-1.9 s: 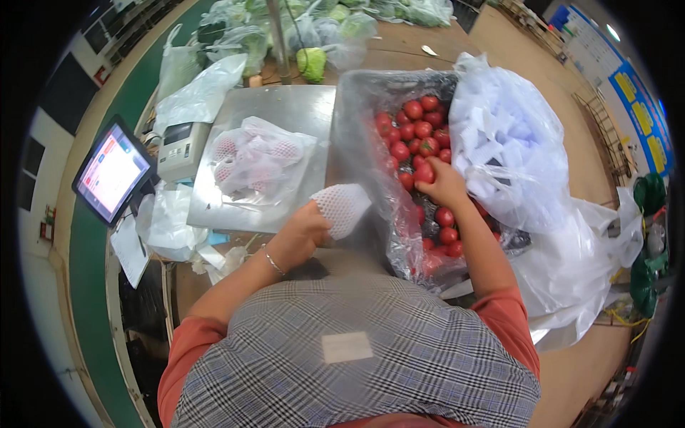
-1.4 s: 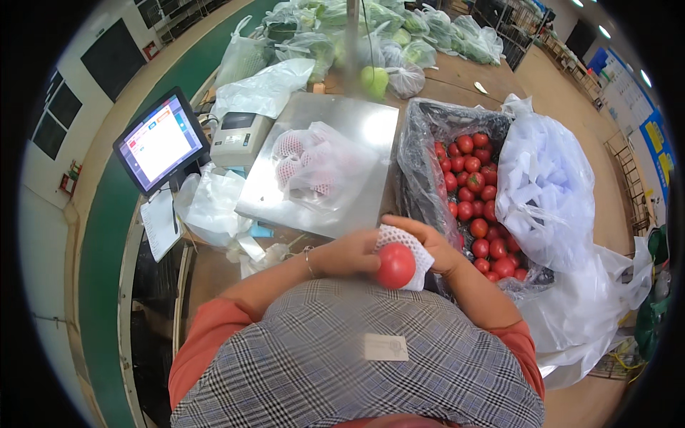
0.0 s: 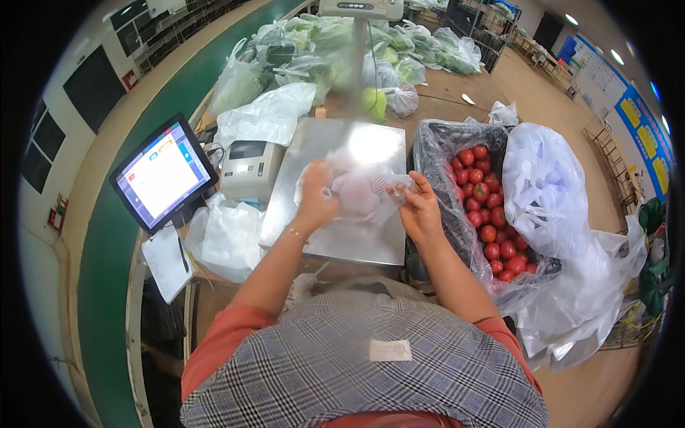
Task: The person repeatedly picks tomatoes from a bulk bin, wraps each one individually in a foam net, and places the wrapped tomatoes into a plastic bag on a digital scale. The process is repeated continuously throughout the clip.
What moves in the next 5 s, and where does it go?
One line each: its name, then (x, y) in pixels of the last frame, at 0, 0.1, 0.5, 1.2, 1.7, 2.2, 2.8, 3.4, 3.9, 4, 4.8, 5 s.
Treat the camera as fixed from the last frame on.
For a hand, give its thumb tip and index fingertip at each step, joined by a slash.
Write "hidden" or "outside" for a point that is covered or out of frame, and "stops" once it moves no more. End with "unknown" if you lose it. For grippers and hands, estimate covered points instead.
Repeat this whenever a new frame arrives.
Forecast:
translucent plastic bag: (353, 187) (342, 189) (348, 198) (346, 220) (342, 197) (340, 186) (360, 207) (369, 232) (365, 232) (367, 233) (341, 249) (363, 242)
white foam net: (354, 195) (347, 198) (348, 254) (360, 249) hidden hidden hidden hidden hidden hidden hidden hidden
red tomato: (354, 195) (347, 198) (348, 254) (360, 249) hidden hidden hidden hidden hidden hidden hidden hidden
left hand: (342, 195)/(334, 162) (302, 190)/(282, 177) (314, 199)/(312, 203) (333, 275)/(335, 268) (331, 190)/(336, 169) (302, 141)/(311, 124) (315, 184)/(329, 188) (385, 205)/(389, 208) (359, 268)/(357, 263) (356, 248)/(363, 244) (310, 235)/(313, 227) (330, 224)/(326, 218)
right hand: (405, 191)/(411, 174) (400, 196)/(404, 175) (378, 214)/(378, 189) (372, 265)/(374, 229) (349, 194)/(356, 184) (372, 169)/(373, 157) (415, 171)/(399, 139) (401, 204)/(380, 148) (392, 174)/(402, 154) (379, 187)/(373, 157) (396, 232)/(375, 200) (399, 206)/(371, 161)

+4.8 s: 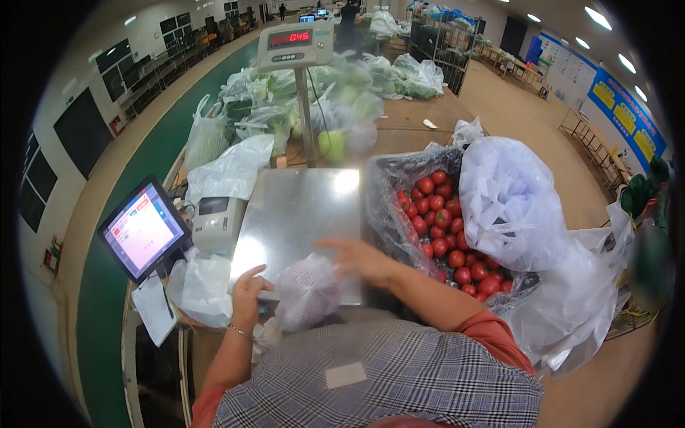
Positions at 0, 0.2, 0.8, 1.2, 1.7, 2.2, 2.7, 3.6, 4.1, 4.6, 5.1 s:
translucent plastic bag: (308, 291) (322, 285) (391, 129) (418, 129) stops
translucent plastic bag: hidden hidden hidden hidden (201, 286) (204, 286) (214, 257) (305, 282) (326, 288) (320, 244) (313, 222)
left hand: (267, 281)/(271, 273) (292, 269)/(288, 264) (299, 281)/(295, 270) (300, 283)/(295, 270) (298, 272)/(292, 261) (230, 300)/(225, 300) (208, 260)/(206, 262) (317, 278)/(308, 283) (340, 290)/(329, 293) (309, 266)/(288, 230) (237, 234)/(235, 217)
right hand: (337, 274)/(318, 245) (322, 253)/(297, 214) (377, 92)/(383, 84) (331, 133)/(327, 128) (384, 240)/(375, 230) (384, 233)/(384, 229) (306, 254)/(294, 235) (315, 268)/(315, 266) (324, 281)/(334, 284) (364, 248)/(373, 249) (375, 246)/(378, 227)

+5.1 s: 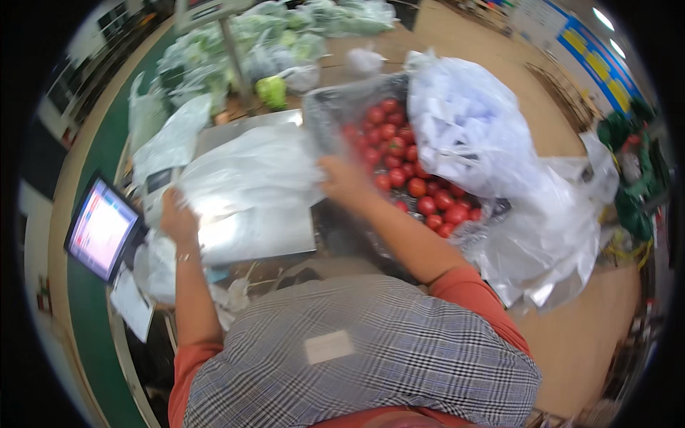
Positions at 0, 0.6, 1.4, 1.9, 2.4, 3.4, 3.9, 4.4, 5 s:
translucent plastic bag: (252, 171) (250, 201) (250, 201) (250, 201) (250, 201) (250, 201) (242, 192) (244, 200) (244, 200)
white foam net: hidden (460, 130) (375, 204) (365, 208) (387, 254) (332, 230) (222, 199) (225, 207) (225, 207)
red tomato: hidden hidden hidden hidden hidden (318, 247) (222, 197) (224, 209) (224, 209)
white foam net: hidden hidden (359, 147) (359, 147) (359, 147) (359, 147) (359, 147) (355, 144) (338, 205)
left hand: (178, 203)/(172, 186) (218, 204)/(191, 189) (358, 208)/(352, 209) (362, 230)/(360, 222) (371, 274)/(379, 257) (320, 266)/(314, 226) (231, 198)/(217, 192) (277, 226)/(275, 214) (328, 213)/(325, 199)
right hand: (320, 184)/(321, 163) (455, 139)/(462, 133) (379, 211)/(390, 208) (368, 216)/(375, 215) (394, 217)/(391, 205) (340, 224)/(328, 201) (290, 206)/(281, 195) (352, 169)/(351, 161) (343, 214)/(338, 194)

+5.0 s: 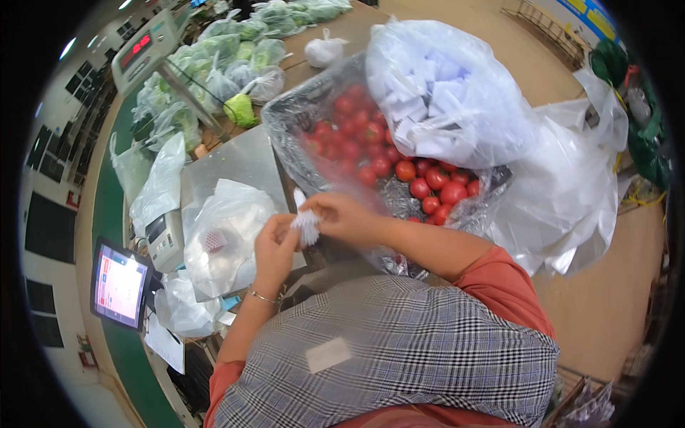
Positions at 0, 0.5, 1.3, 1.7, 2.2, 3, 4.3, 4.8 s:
white foam net: (306, 223) (308, 217) (299, 233) (281, 248) (239, 260) (213, 241) stops
red tomato: hidden hidden hidden (291, 248) (246, 260) (213, 241) stops
white foam net: hidden hidden hidden hidden hidden (408, 90) (322, 239) (362, 274)
left hand: (300, 231)/(296, 218) (317, 238)/(308, 225) (298, 249)/(299, 231) (294, 260)/(294, 230) (259, 267)/(232, 246) (251, 226)/(248, 216) (335, 253)/(326, 246) (346, 284)/(355, 266)
right hand: (315, 229)/(306, 209) (312, 229)/(300, 205) (396, 216)/(393, 204) (298, 249)/(273, 211) (272, 249)/(255, 232) (406, 98)/(410, 92) (334, 251)/(340, 248) (409, 245)/(396, 236)

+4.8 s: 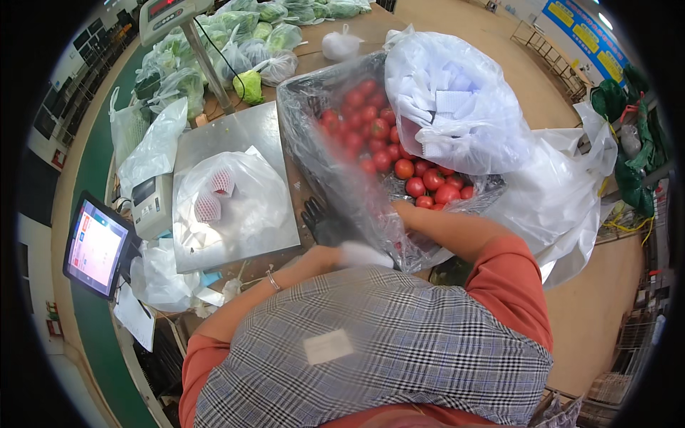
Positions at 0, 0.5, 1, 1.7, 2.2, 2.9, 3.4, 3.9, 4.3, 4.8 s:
white foam net: (364, 256) (309, 210) (324, 228) (224, 196) (230, 202) (238, 210) stops
red tomato: hidden (331, 207) (325, 253) (224, 196) (230, 202) (238, 210) stops
white foam net: hidden hidden hidden hidden (424, 114) (346, 174) (329, 185) (327, 217) (322, 211) (314, 215)
left hand: (345, 265)/(354, 249) (316, 222)/(321, 207) (315, 265)/(315, 214) (238, 207)/(229, 189) (275, 205)/(273, 188) (342, 217)/(334, 203) (335, 222)/(331, 218) (334, 229)/(334, 217) (320, 228)/(325, 213) (314, 227)/(315, 207)
right hand: (399, 241)/(386, 231) (342, 223)/(334, 184) (331, 222)/(313, 198) (290, 200)/(292, 193) (420, 123)/(425, 117) (351, 171)/(362, 166) (333, 197)/(339, 191) (337, 218)/(342, 212) (404, 233)/(395, 226) (406, 228)/(402, 224)

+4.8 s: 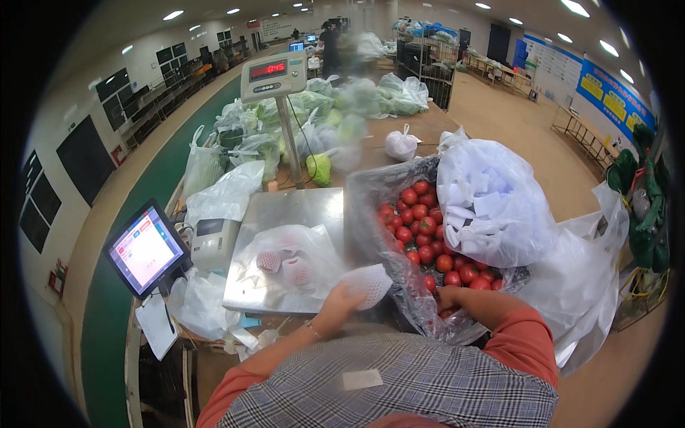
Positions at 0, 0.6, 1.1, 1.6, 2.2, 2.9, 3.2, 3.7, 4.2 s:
white foam net: (366, 285) (361, 294) (322, 293) hidden hidden (290, 263) stops
red tomato: hidden (352, 302) (310, 294) hidden hidden (289, 267) stops
white foam net: hidden hidden hidden hidden (449, 238) (393, 290) (376, 287) (394, 304) (390, 300)
left hand: (362, 296)/(366, 282) (359, 309)/(365, 296) (320, 306)/(313, 280) (314, 250)/(313, 243) (302, 265)/(292, 265) (394, 289)/(387, 291) (405, 312)/(402, 307) (386, 316)/(386, 306) (380, 318)/(389, 301)
right hand: (439, 315)/(436, 312) (369, 305)/(358, 278) (351, 295)/(341, 274) (330, 273)/(324, 268) (441, 247)/(449, 238) (396, 300)/(393, 279) (388, 295)/(388, 271) (412, 280)/(408, 267) (441, 321)/(439, 317)

